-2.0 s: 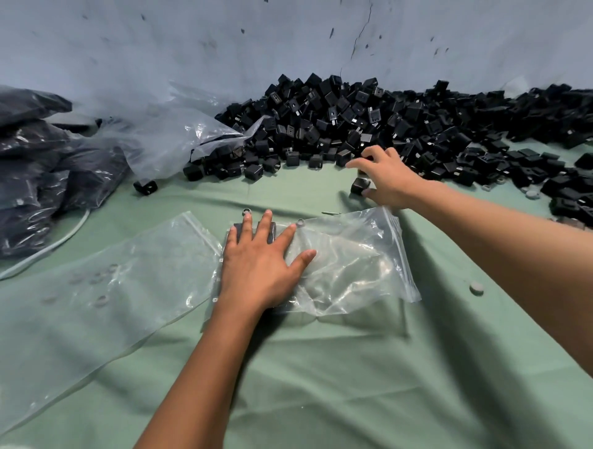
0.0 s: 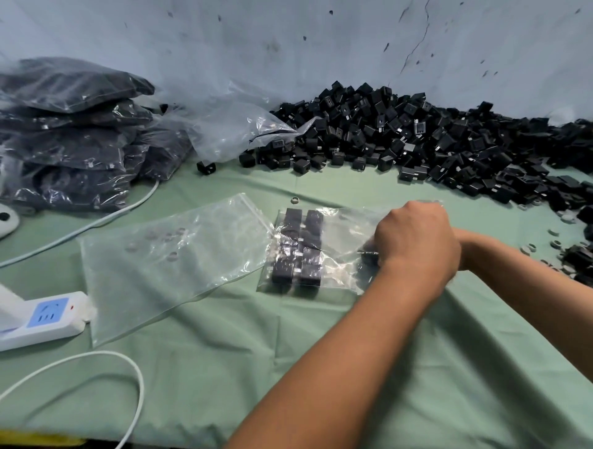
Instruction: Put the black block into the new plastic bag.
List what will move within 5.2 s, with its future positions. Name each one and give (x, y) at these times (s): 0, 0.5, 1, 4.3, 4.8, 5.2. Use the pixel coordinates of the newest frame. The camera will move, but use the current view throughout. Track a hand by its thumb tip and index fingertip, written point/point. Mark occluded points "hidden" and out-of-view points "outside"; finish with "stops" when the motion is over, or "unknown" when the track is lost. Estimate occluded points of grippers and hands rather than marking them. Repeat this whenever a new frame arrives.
clear zip bag with rows of black blocks: hidden hidden (357, 255) (370, 254) (367, 258) (364, 259)

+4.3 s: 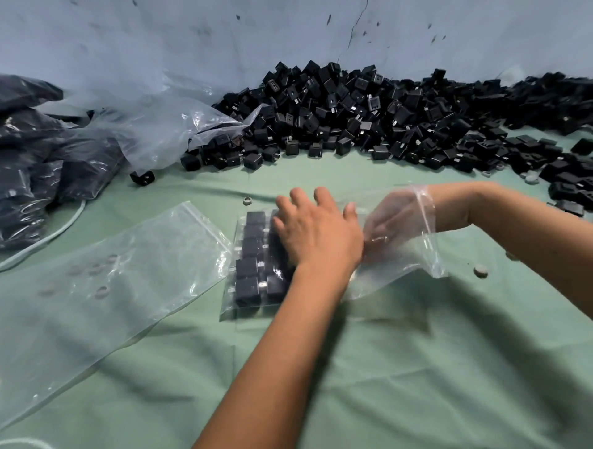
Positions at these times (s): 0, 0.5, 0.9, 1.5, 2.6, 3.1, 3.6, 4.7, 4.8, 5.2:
black charger block: hidden (381, 152) (375, 159) (412, 200) (324, 237) (313, 241) (303, 244) (305, 244) (304, 247) (300, 249)
left hand: (349, 200)/(321, 201) (351, 225)/(313, 206) (349, 227)/(313, 207) (343, 218)/(314, 211) (412, 204)/(397, 221) (352, 181)/(348, 199) (266, 209)/(273, 199) (286, 225)/(279, 209) (286, 225)/(279, 209) (281, 223)/(276, 207)
right hand: (390, 240)/(374, 246) (396, 174)/(393, 169) (379, 167)/(364, 156) (407, 204)/(410, 202) (398, 174)/(385, 218) unknown

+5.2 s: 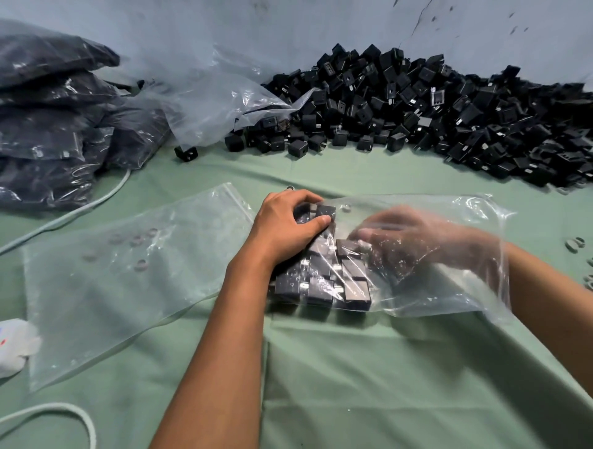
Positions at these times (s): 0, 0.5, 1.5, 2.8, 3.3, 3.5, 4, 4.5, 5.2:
clear zip bag with rows of black blocks: (387, 257) (386, 251) (390, 255) (362, 264) (381, 264) (392, 261) (383, 266) (372, 265) (375, 264)
black charger block: hidden hidden hidden (295, 148) (345, 160) (474, 155) (476, 220) (463, 239) (416, 219)
left hand: (327, 218)/(323, 200) (289, 177)/(301, 188) (326, 213)/(326, 199) (351, 216)/(329, 183) (352, 216)/(333, 184) (354, 211)/(333, 187) (524, 258)/(463, 257) (452, 224)/(432, 253) (484, 226)/(459, 248)
right hand: (361, 230)/(352, 242) (353, 223)/(341, 231) (352, 239)/(347, 240) (298, 159)/(293, 145) (329, 159)/(338, 150) (458, 162)/(456, 151) (479, 217)/(475, 216) (459, 230)/(461, 236) (452, 254)/(462, 250)

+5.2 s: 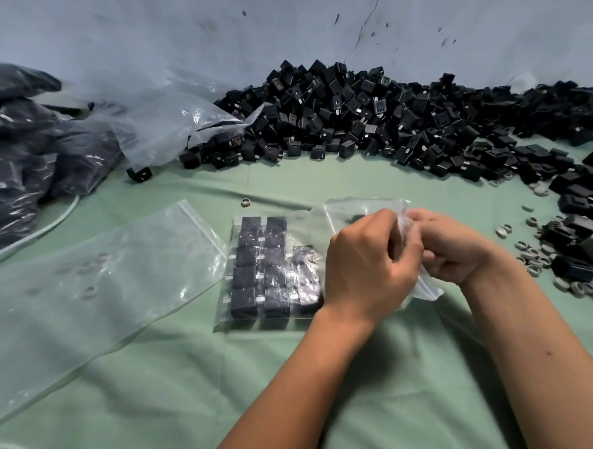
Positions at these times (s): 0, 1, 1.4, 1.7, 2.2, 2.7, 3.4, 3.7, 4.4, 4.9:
clear zip bag with rows of black blocks: (320, 267) (322, 262) (321, 261) (328, 264) (329, 267) (331, 267) (333, 259) (333, 263) (318, 270) (334, 269)
black charger block: (358, 221) (322, 237) (328, 233) (315, 236) (306, 234) (304, 238) hidden hidden hidden hidden
left hand: (411, 222)/(390, 245) (415, 226)/(398, 247) (413, 217)/(394, 246) (269, 175)/(273, 200) (268, 213)/(274, 205) (277, 209)/(285, 203) (309, 222)/(306, 226) (319, 222)/(311, 214) (324, 229)/(309, 213) (331, 227)/(313, 206)
right hand: (392, 251)/(398, 246) (363, 212)/(381, 236) (393, 201)/(368, 257) (320, 243)/(316, 229) (318, 237)/(304, 217) (327, 228)/(315, 227) (389, 217)/(387, 223) (401, 161)/(391, 161) (256, 167)/(240, 151) (351, 186)/(332, 145)

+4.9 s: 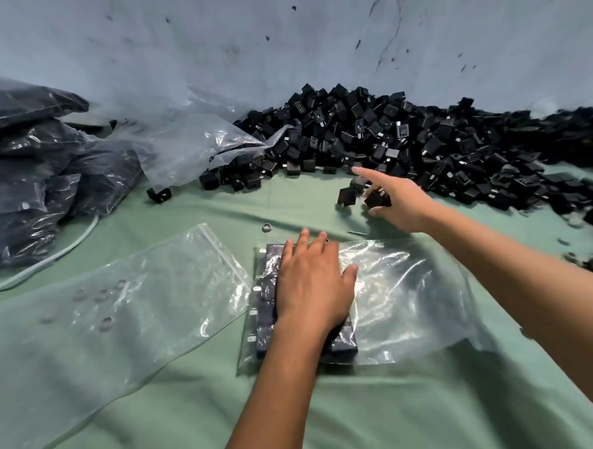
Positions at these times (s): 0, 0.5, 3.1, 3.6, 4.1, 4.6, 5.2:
clear zip bag with rows of black blocks: (359, 304) (364, 304) (358, 303) (351, 295) stops
black charger block: (374, 199) (459, 237) hidden (340, 254) (333, 254) (324, 256) (325, 251)
black charger block: (385, 199) (483, 249) (459, 246) stops
black charger block: (347, 196) (359, 201) stops
left hand: (357, 258)/(337, 235) (380, 255)/(367, 249) (362, 230)/(362, 237) (334, 256)/(322, 256) (320, 250)/(316, 256) (300, 241)/(305, 237) (319, 236)/(326, 233)
right hand: (373, 213)/(354, 170) (441, 243)/(455, 221) (352, 263)/(365, 262) (342, 258)/(341, 247) (343, 250)/(350, 258) (334, 272)/(322, 252) (347, 263)/(335, 254)

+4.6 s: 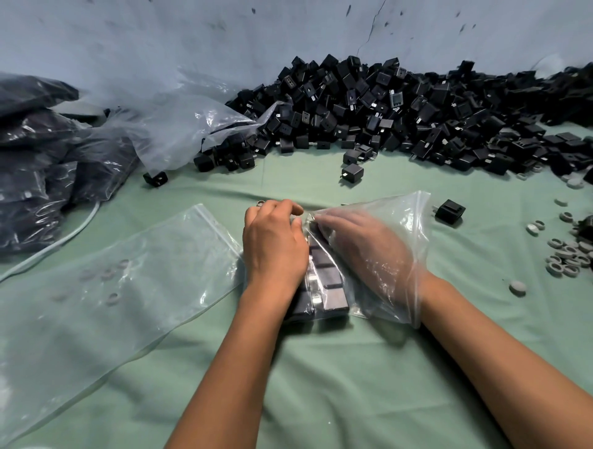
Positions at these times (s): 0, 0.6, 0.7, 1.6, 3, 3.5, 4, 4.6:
clear zip bag with rows of black blocks: (341, 261) (344, 265) (344, 266) (344, 262) (349, 259) (346, 261) (355, 270) hidden
black charger block: (316, 227) (318, 220) (317, 221) hidden hidden hidden hidden (347, 233)
black charger block: (450, 212) (450, 212) (450, 212) (450, 212) (452, 239) (393, 260) (387, 275) (379, 296)
left hand: (293, 214)/(298, 210) (313, 210)/(320, 207) (315, 210)/(321, 207) (354, 225)/(327, 198) (353, 229)/(330, 200) (354, 230)/(329, 201) (435, 205)/(393, 223) unknown
right hand: (325, 241)/(314, 224) (338, 232)/(327, 224) (335, 234)/(326, 228) (362, 235)/(347, 227) (449, 223)/(431, 240) (395, 260)/(382, 253) (382, 259)/(385, 256) (480, 217)/(488, 253)

